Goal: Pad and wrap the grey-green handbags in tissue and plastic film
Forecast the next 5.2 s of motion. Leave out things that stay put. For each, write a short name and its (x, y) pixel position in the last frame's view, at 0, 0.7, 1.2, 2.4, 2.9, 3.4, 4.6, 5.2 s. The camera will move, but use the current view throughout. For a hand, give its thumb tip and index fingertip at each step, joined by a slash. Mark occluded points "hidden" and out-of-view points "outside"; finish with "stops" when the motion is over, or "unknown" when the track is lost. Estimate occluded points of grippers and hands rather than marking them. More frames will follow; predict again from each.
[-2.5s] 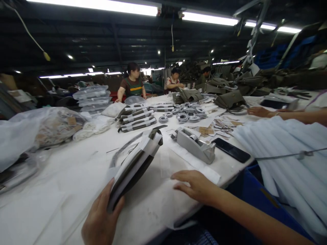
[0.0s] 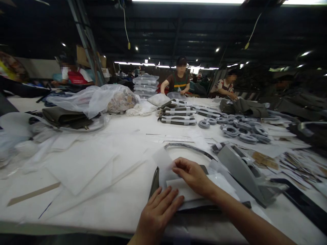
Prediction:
white tissue strip: (165, 162) (176, 213) (175, 230) (180, 212) (176, 230) (176, 233) outside (178, 215)
left hand: (172, 208)/(183, 198) (175, 212)/(179, 197) (167, 205)/(173, 193) (169, 208)/(178, 195) (167, 207)/(177, 193) (170, 206)/(180, 194) stops
right hand: (173, 169)/(172, 170) (184, 216)/(178, 216) (186, 233)/(177, 234) (172, 169)/(171, 171) (183, 211)/(176, 183) (185, 211)/(178, 188) outside (192, 215)/(185, 216)

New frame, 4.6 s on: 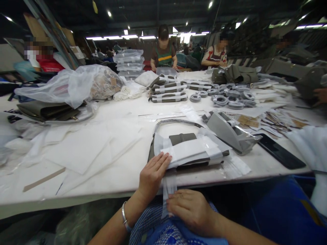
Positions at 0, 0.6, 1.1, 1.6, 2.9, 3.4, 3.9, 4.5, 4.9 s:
grey-green handbag with white padding: (186, 151) (186, 151) (182, 148) (184, 147) hidden hidden hidden (179, 149) (176, 150)
white tissue strip: (169, 191) (169, 169) (169, 154) (168, 154) hidden hidden hidden (165, 150) (166, 155)
right hand: (173, 212)/(168, 210) (179, 166)/(174, 168) (166, 146)/(168, 148) (167, 147)/(170, 148) (252, 119)/(252, 126) (270, 143)/(266, 147) (269, 151)/(265, 152) (171, 152)/(172, 152) (167, 151)/(168, 151)

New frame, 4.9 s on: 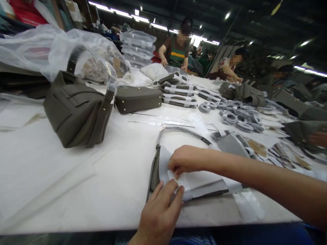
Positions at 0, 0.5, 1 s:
right hand: (177, 175)/(177, 174) (171, 172)/(177, 166) (171, 149)/(172, 145)

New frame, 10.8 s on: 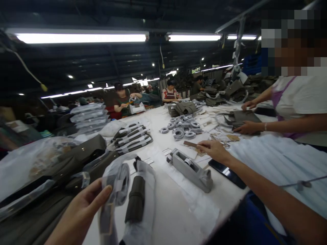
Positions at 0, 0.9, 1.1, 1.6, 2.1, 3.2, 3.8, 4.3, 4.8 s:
grey-green handbag with white padding: (132, 208) (123, 234) (131, 207) (130, 209) (128, 211) outside outside outside outside
coiled strap wrapped in film: (119, 182) (120, 177) (120, 172) (117, 174) (114, 176) (113, 176) (111, 182) (100, 192) (104, 183)
right hand: (198, 146)/(195, 148) (118, 185)/(121, 189) (110, 189)/(121, 185) unknown

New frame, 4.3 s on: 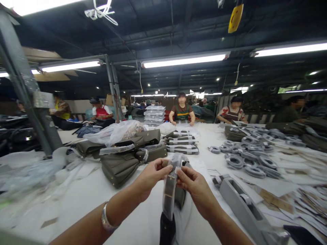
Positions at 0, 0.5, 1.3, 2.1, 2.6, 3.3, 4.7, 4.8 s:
grey-green handbag with white padding: (174, 208) (171, 207) (172, 205) (172, 212) (175, 231) (180, 241) (180, 218) (182, 219)
left hand: (175, 167)/(173, 166) (176, 166)/(173, 164) (171, 167)/(169, 166) (169, 168)/(166, 162) (169, 172)/(170, 171) (172, 188)/(174, 167) (176, 171)/(172, 166) (176, 174)/(171, 167)
right hand: (178, 170)/(173, 170) (176, 163)/(177, 171) (173, 171)/(170, 166) (171, 170)/(172, 174) (171, 174)/(173, 178) (172, 174)/(173, 177) (176, 172)/(172, 173) (185, 178)/(183, 172)

